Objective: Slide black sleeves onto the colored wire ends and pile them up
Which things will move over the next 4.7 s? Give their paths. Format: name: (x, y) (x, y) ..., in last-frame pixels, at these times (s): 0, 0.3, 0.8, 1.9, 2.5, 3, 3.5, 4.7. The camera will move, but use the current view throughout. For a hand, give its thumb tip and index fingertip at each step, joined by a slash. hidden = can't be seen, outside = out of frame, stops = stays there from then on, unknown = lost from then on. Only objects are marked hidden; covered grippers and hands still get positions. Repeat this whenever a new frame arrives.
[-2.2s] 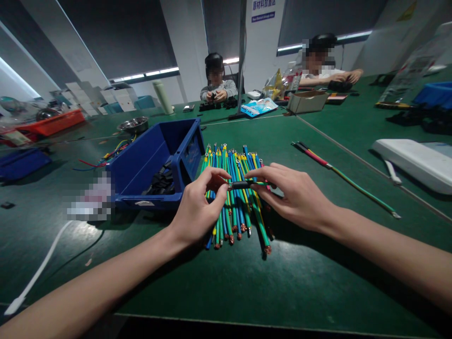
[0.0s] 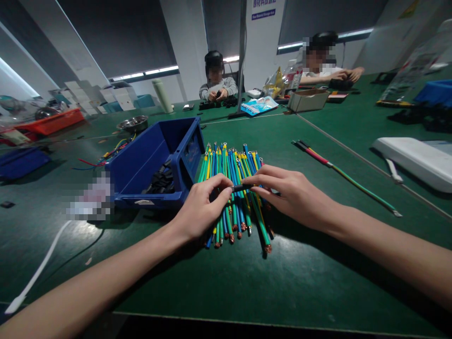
right hand: (255, 189)/(242, 185) (254, 190)/(243, 185) (255, 190)/(246, 181) (256, 190)/(247, 182) (254, 188)/(253, 183) (257, 181)/(250, 171) (259, 178)/(251, 180) (257, 184)/(250, 182)

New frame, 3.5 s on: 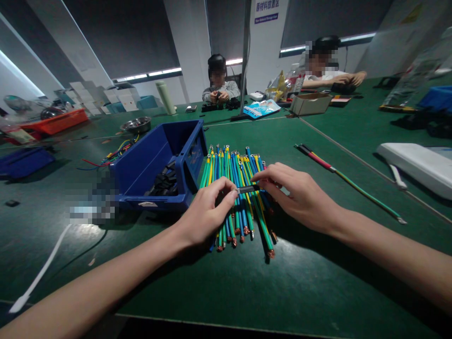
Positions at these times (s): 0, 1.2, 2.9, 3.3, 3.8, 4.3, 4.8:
short green wire with black sleeve: (259, 187) (258, 186) (262, 184) (260, 184) (268, 177) (293, 184) (296, 186)
left hand: (238, 191)/(237, 200) (237, 192)/(238, 196) (113, 149)/(114, 149) (109, 135)/(111, 129) (244, 221)/(260, 221) (248, 218)/(254, 190) (248, 217)/(256, 196)
right hand: (262, 183)/(254, 184) (260, 188)/(253, 185) (265, 186)/(258, 185) (265, 186)/(259, 184) (267, 179)/(262, 172) (280, 174)/(281, 165) (286, 180)/(288, 173)

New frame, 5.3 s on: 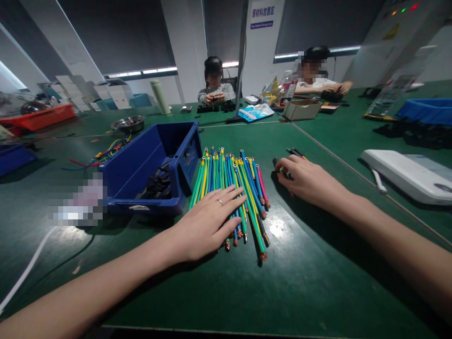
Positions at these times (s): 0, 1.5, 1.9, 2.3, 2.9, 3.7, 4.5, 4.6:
short green wire with black sleeve: (286, 179) (298, 164) stops
short red wire: (262, 186) (262, 186) (262, 186) (262, 186) (262, 186) (262, 186) (269, 176) (271, 177)
left hand: (240, 219)/(248, 199) (240, 221)/(247, 198) (239, 218)/(250, 201) (245, 219)/(250, 202) (255, 215)/(247, 179) (255, 216)/(256, 186) (254, 210)/(254, 188) (254, 211)/(254, 188)
right hand: (278, 175)/(277, 172) (245, 212)/(233, 179) (250, 212)/(237, 176) (253, 200)/(242, 176) (258, 181)/(253, 163) (257, 201)/(248, 170) (267, 187)/(256, 171) (268, 187)/(256, 170)

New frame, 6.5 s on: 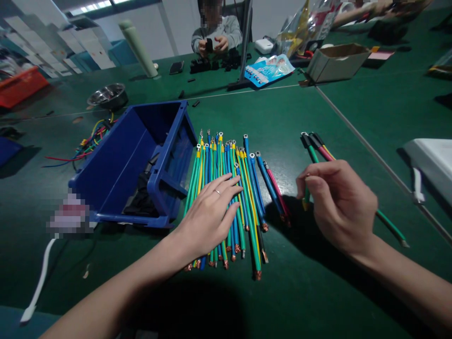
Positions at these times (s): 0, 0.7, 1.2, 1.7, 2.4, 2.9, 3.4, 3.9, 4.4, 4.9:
short yellow-green wire: (307, 191) (291, 187) (293, 184) (299, 169) (283, 178) (275, 184) (272, 185) (277, 190) (274, 199) (270, 200)
black sleeve: hidden hidden hidden hidden hidden hidden hidden (233, 206) (231, 196) (236, 199)
short red wire: (278, 193) (277, 196) (268, 199) stops
short blue wire: (270, 186) (269, 188) (262, 191) stops
left hand: (237, 204)/(243, 192) (231, 204)/(237, 177) (239, 206)/(240, 182) (238, 210)/(244, 185) (145, 155)/(164, 173) (163, 180)/(167, 185) (165, 180)/(166, 184) (213, 210)/(225, 200) (228, 192)/(228, 199) (233, 198)/(233, 204)
right hand: (305, 177)/(302, 182) (271, 189)/(274, 178) (277, 185)/(271, 183) (306, 164)/(286, 170) (277, 183)/(283, 176) (272, 187)/(259, 184) (271, 189)/(261, 185) (271, 189)/(268, 193) (267, 200)/(267, 207) (265, 201)/(262, 207)

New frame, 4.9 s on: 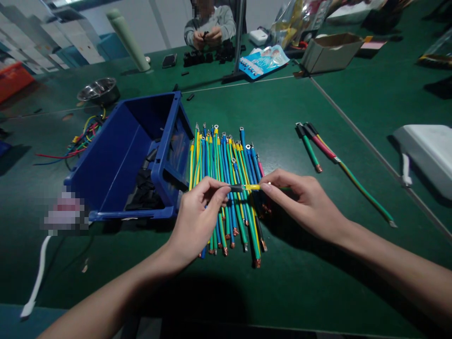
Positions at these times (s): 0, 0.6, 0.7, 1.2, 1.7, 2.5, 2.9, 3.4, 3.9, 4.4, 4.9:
short yellow-green wire: (266, 187) (268, 190) (268, 192) (265, 199) (264, 196) (263, 201) (261, 205) (261, 205) (263, 204) (264, 201) (260, 202)
black sleeve: (233, 188) (236, 193) (237, 194) (242, 201) (249, 198) (249, 202) (250, 206) (253, 205) (251, 205) stops
left hand: (230, 187)/(230, 193) (237, 196)/(238, 193) (236, 195)/(238, 193) (244, 206)/(245, 202) (235, 196)/(237, 202) (234, 200)/(234, 217) (236, 203)/(237, 221) (235, 204)/(237, 222) (237, 203)/(237, 222) (238, 204)/(238, 221) (238, 207)/(238, 215)
right hand: (261, 188)/(259, 194) (261, 192)/(258, 193) (261, 196)/(257, 195) (259, 211)/(249, 196) (261, 206)/(252, 199) (261, 208)/(255, 200) (261, 214)/(247, 202) (261, 214)/(249, 203) (259, 216)/(247, 204) (263, 209)/(251, 203) (263, 208)/(249, 201)

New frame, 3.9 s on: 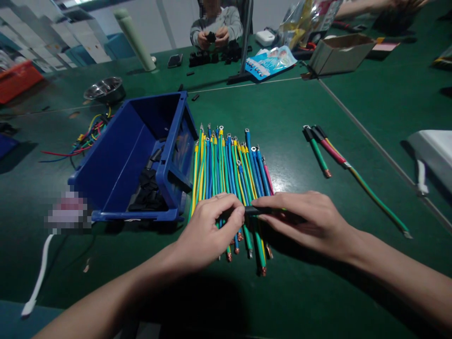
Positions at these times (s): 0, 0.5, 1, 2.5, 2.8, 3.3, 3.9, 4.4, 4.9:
short yellow-green wire: (270, 210) (271, 207) (267, 207) (265, 206) (266, 206) (266, 207) (268, 203) (268, 205) (268, 195)
black sleeve: (257, 210) (258, 207) (255, 208) (253, 206) (254, 207) (255, 208) (255, 204) (255, 206) (255, 197)
left hand: (242, 207)/(243, 227) (243, 208)/(244, 226) (244, 212)/(243, 220) (242, 206)/(241, 217) (241, 206)/(240, 217) (242, 207)/(241, 217) (243, 205)/(242, 217) (242, 206)/(243, 220) (240, 199)/(241, 208)
right hand: (266, 222)/(254, 209) (270, 214)/(258, 208) (270, 213)/(256, 206) (266, 217)/(256, 205) (266, 219)/(256, 206) (266, 218)/(256, 207) (268, 213)/(259, 200) (266, 214)/(259, 204) (273, 197)/(264, 195)

